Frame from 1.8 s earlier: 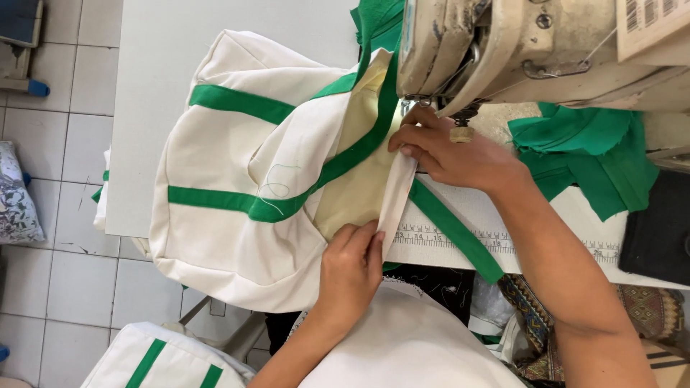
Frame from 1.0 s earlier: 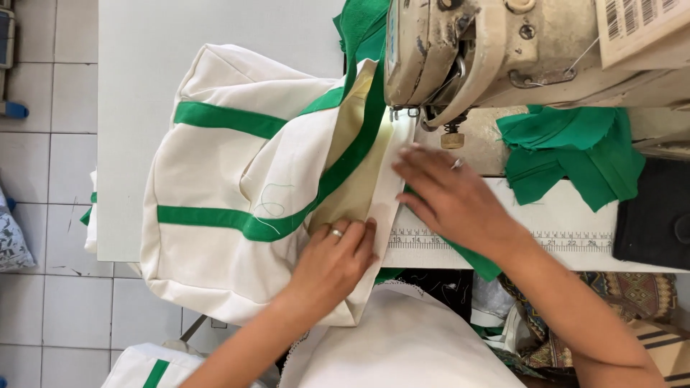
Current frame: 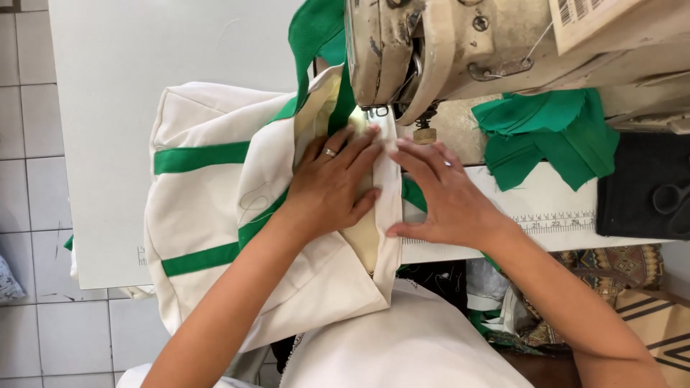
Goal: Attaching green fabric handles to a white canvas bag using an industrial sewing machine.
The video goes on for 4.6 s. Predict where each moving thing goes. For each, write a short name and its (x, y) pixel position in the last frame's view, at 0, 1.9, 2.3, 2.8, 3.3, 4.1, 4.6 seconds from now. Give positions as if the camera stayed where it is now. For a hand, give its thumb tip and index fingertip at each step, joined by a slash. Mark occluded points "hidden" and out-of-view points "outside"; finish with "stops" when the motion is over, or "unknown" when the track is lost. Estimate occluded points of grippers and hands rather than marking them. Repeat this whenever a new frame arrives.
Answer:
right hand: (383, 235)/(393, 154) (506, 237)/(515, 206) (486, 220)/(495, 195) (490, 233)/(494, 213) (555, 216)/(551, 199) (491, 47)/(499, 53) (475, 253)/(471, 256)

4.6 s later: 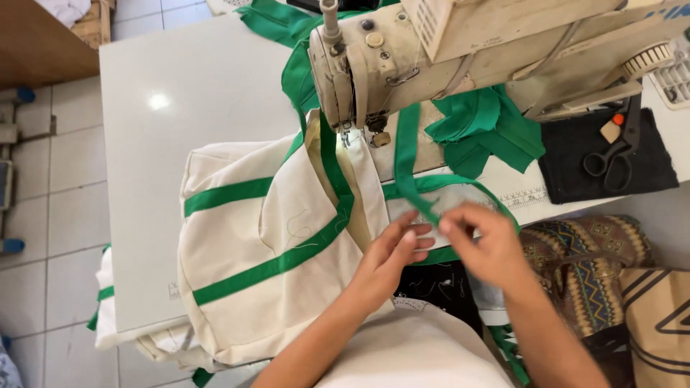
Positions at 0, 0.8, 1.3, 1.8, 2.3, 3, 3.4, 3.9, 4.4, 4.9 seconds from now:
white canvas bag with green handles: (280, 237) (280, 237) (280, 237) (280, 237) (280, 237) (276, 229) (275, 228) (276, 224) stops
green fabric strip: (405, 167) (439, 234) (408, 264) (407, 247) (380, 261) (362, 242) (362, 242) (363, 238) stops
left hand: (405, 234)/(416, 217) (413, 259)/(411, 235) (406, 227)/(397, 218) (402, 229)/(403, 213) (379, 218)/(379, 218) (347, 176)/(346, 177) (346, 179)/(344, 182) (345, 185)/(348, 187) (344, 188)/(345, 182) (346, 190)/(352, 178)
right hand: (438, 225)/(437, 229) (433, 223)/(446, 180) (425, 238)/(433, 210) (421, 228)/(421, 212) (390, 212)/(389, 212) (357, 167)/(361, 168) (356, 167)/(361, 166) (375, 181)/(371, 176) (371, 190)/(363, 195) (381, 189)/(365, 192)

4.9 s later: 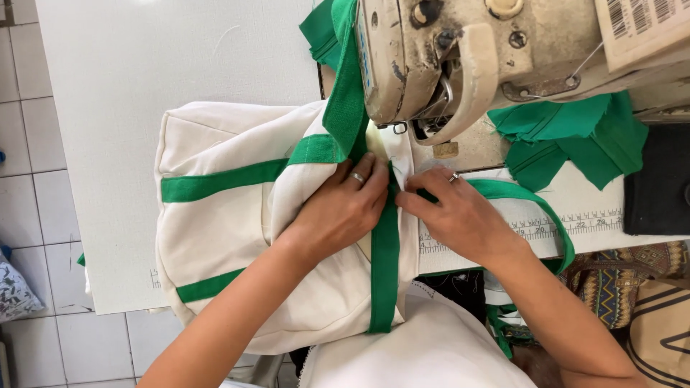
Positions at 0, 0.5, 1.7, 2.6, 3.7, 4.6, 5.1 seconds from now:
white canvas bag with green handles: (284, 218) (284, 218) (284, 217) (305, 219) (287, 216) stops
left hand: (375, 192)/(385, 175) (382, 194)/(386, 179) (371, 195)/(382, 171) (294, 118)/(283, 91) (386, 216)/(387, 182) (383, 219)/(391, 173) (377, 220)/(388, 181)
right hand: (419, 195)/(398, 195) (418, 200)/(398, 196) (400, 201)/(382, 194) (400, 202)/(387, 195) (403, 210)/(385, 195) (399, 208)/(382, 198) (411, 193)/(389, 183)

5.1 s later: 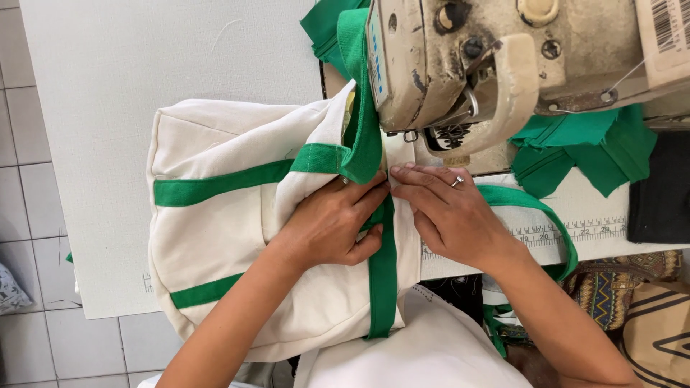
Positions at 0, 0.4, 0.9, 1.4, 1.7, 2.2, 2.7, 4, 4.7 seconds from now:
left hand: (378, 226)/(391, 185) (377, 226)/(390, 184) (372, 234)/(384, 196) (384, 229)/(398, 176) (382, 232)/(399, 176) (382, 223)/(394, 167) (380, 221)/(392, 170) (381, 214)/(390, 161) (379, 211)/(392, 161)
right hand: (414, 199)/(391, 188) (416, 197)/(390, 189) (405, 199)/(381, 187) (414, 200)/(388, 191) (415, 197)/(388, 189) (419, 187)/(389, 180) (402, 153)/(420, 160) (401, 173)/(396, 143) (402, 171)/(401, 147)

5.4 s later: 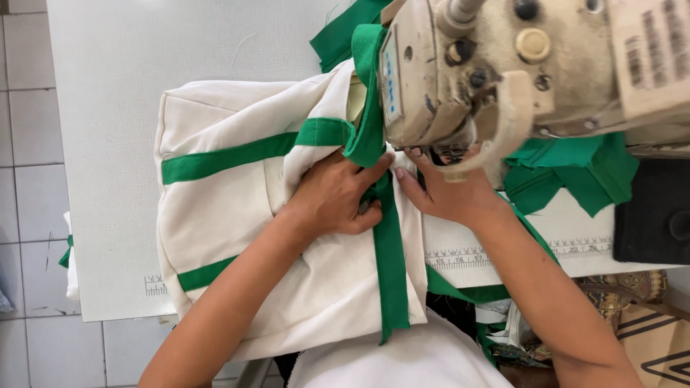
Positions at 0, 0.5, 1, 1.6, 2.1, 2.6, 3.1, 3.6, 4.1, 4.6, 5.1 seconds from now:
white canvas bag with green handles: (288, 205) (297, 220) (297, 215) (298, 211) (294, 214) (294, 211) (292, 208) (295, 206) (305, 213) (298, 214) (296, 216)
green fabric strip: (390, 248) (389, 246) (385, 246) (390, 244) (373, 233) (372, 230) (375, 225) (381, 225) (393, 232) (377, 237) (379, 235)
left hand: (377, 204)/(393, 158) (322, 138)/(314, 80) (370, 257)/(388, 242) (390, 303)/(406, 279) (420, 336)/(378, 325) (423, 302)/(405, 308) (379, 292)/(393, 291) (397, 312)/(395, 308) (403, 282)/(409, 273) (385, 299)/(386, 288) (382, 302)/(381, 297)
right hand: (396, 174)/(399, 146) (402, 270)/(384, 248) (408, 281)/(402, 276) (444, 268)/(421, 259) (424, 266)/(418, 263) (424, 282)/(424, 274) (408, 261)/(402, 243) (412, 297)/(398, 283) (415, 301)/(405, 293) (403, 310)/(405, 312) (413, 304)/(403, 307)

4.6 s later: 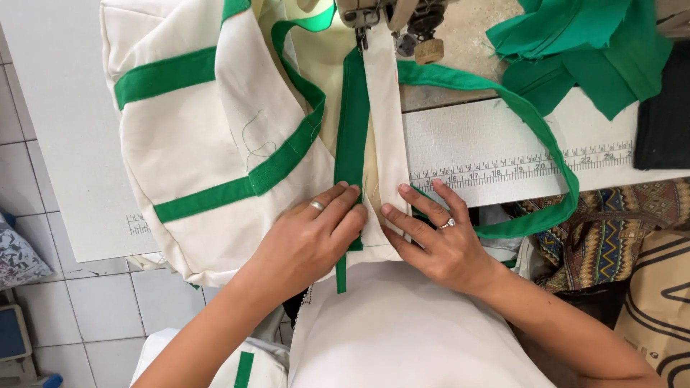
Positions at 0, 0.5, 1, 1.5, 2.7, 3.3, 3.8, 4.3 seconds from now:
green fabric strip: (349, 156) (351, 153) (350, 160) (366, 155) (361, 150) (366, 175) (367, 181) (364, 176)
left hand: (361, 222)/(362, 210) (358, 225)/(357, 220) (348, 152)/(354, 145) (372, 159)/(371, 159) (362, 202)/(379, 188) (383, 140)/(382, 89) (383, 141)/(384, 94) (375, 141)/(379, 98)
right hand: (383, 233)/(385, 236) (390, 224)/(382, 230) (376, 222)/(374, 217) (382, 226)/(379, 220) (397, 175)/(366, 154) (398, 178)/(366, 163) (381, 63)/(387, 45) (400, 50)/(387, 69)

